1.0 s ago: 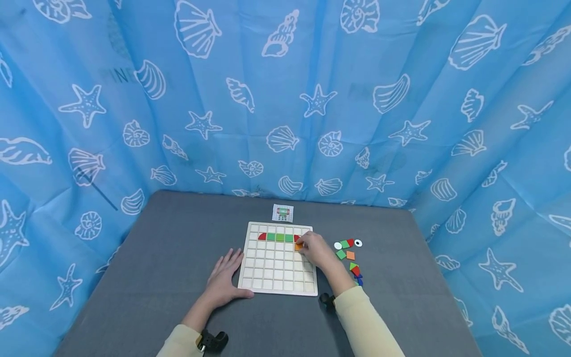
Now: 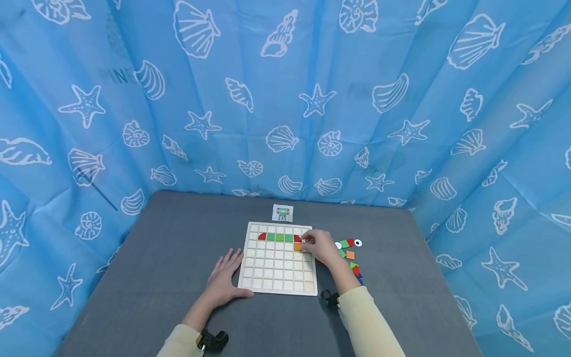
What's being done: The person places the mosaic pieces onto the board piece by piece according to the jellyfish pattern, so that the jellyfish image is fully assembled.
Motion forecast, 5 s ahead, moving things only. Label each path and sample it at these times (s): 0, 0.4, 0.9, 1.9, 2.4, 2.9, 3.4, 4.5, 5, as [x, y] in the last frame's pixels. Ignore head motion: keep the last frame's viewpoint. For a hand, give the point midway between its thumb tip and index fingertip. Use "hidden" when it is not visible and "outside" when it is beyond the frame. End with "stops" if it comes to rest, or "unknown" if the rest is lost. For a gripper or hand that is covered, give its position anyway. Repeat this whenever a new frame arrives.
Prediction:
red quarter-circle tile: [322, 262] [322, 262] [324, 261] [325, 258] [314, 252] [298, 255] stops
right hand: [306, 244] [323, 254] [331, 260] [327, 261] [316, 256] [302, 258] [301, 257] [330, 252] [345, 256]

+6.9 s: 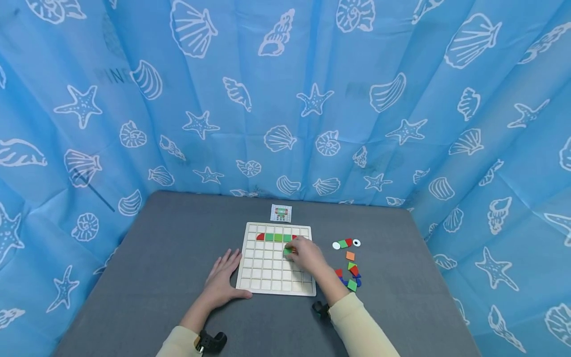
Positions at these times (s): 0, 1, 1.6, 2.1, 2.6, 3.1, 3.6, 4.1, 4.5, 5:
light green square tile: [351, 265] [351, 265] [351, 265] [351, 265] [354, 267] [345, 260] [330, 253] [315, 249] [302, 249] [287, 251]
right hand: [291, 253] [292, 252] [327, 259] [353, 267] [361, 270] [350, 261] [335, 256] [320, 251] [307, 250] [290, 251]

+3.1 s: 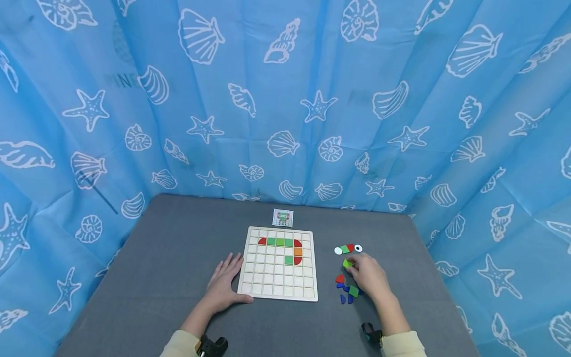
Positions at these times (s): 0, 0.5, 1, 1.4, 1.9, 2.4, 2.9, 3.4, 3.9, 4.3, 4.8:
light green square tile: [347, 265] [332, 258] [318, 254] [304, 253] [289, 255] [281, 258] stops
right hand: [352, 267] [337, 261] [322, 256] [309, 255] [292, 256] [284, 259] [283, 256] [302, 253] [330, 249] [348, 248] [348, 250]

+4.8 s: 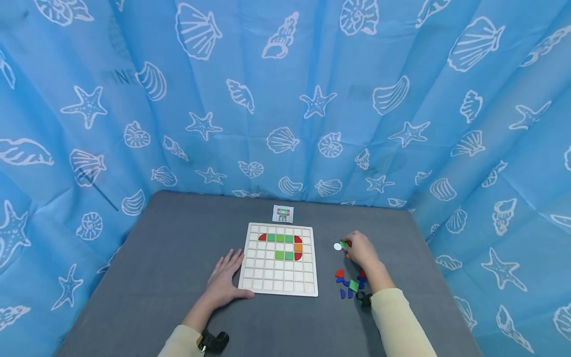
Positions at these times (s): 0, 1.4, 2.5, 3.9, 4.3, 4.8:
green square tile: [344, 245] [322, 241] [272, 253] stops
right hand: [348, 246] [327, 243] [277, 255] [308, 250] [326, 249] [354, 244]

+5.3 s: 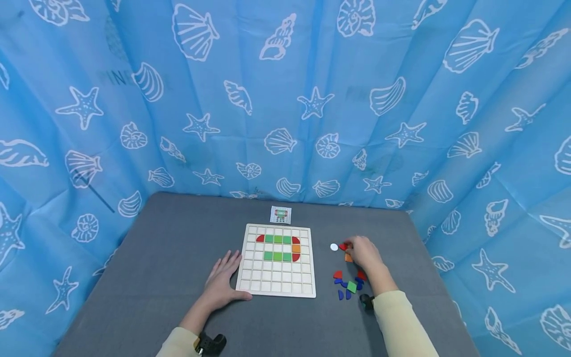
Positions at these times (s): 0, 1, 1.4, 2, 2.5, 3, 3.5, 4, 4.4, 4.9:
red quarter-circle tile: [344, 246] [332, 242] [312, 242] [296, 243] [280, 246] [263, 250] [259, 253] stops
right hand: [351, 249] [336, 244] [317, 245] [300, 245] [285, 249] [268, 253] [263, 256] [262, 256] [270, 251] [303, 248]

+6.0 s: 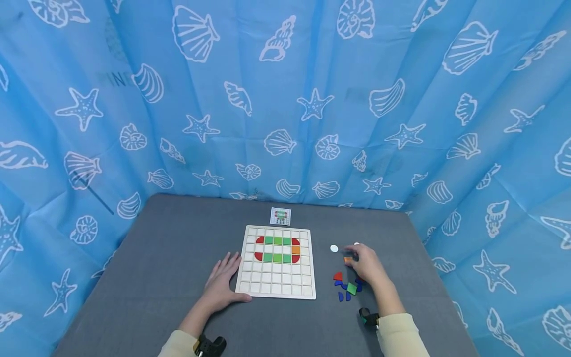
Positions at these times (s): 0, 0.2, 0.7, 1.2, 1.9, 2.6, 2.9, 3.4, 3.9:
orange square tile: [348, 261] [349, 260] [345, 258] [332, 251] [309, 249] [279, 249] [267, 247] [259, 248] [258, 247]
right hand: [351, 256] [352, 261] [349, 259] [337, 252] [313, 250] [283, 250] [270, 247] [263, 249] [262, 246]

